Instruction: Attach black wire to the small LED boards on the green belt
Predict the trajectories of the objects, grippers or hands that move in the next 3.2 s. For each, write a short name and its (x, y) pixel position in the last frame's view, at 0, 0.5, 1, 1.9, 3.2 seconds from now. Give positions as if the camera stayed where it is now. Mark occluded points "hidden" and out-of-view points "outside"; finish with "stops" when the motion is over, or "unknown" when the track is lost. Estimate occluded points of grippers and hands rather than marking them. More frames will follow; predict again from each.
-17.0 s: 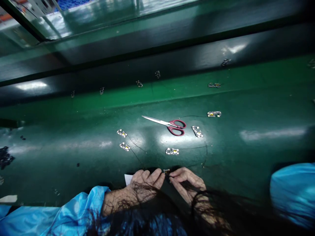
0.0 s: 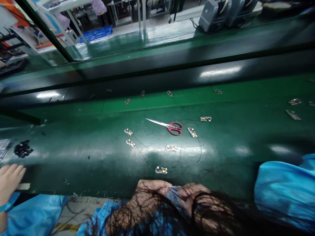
small LED board with black wire: (161, 170) (161, 170) (161, 170) (165, 176) (163, 176)
black tweezers: hidden hidden (192, 176) (184, 179) (182, 180)

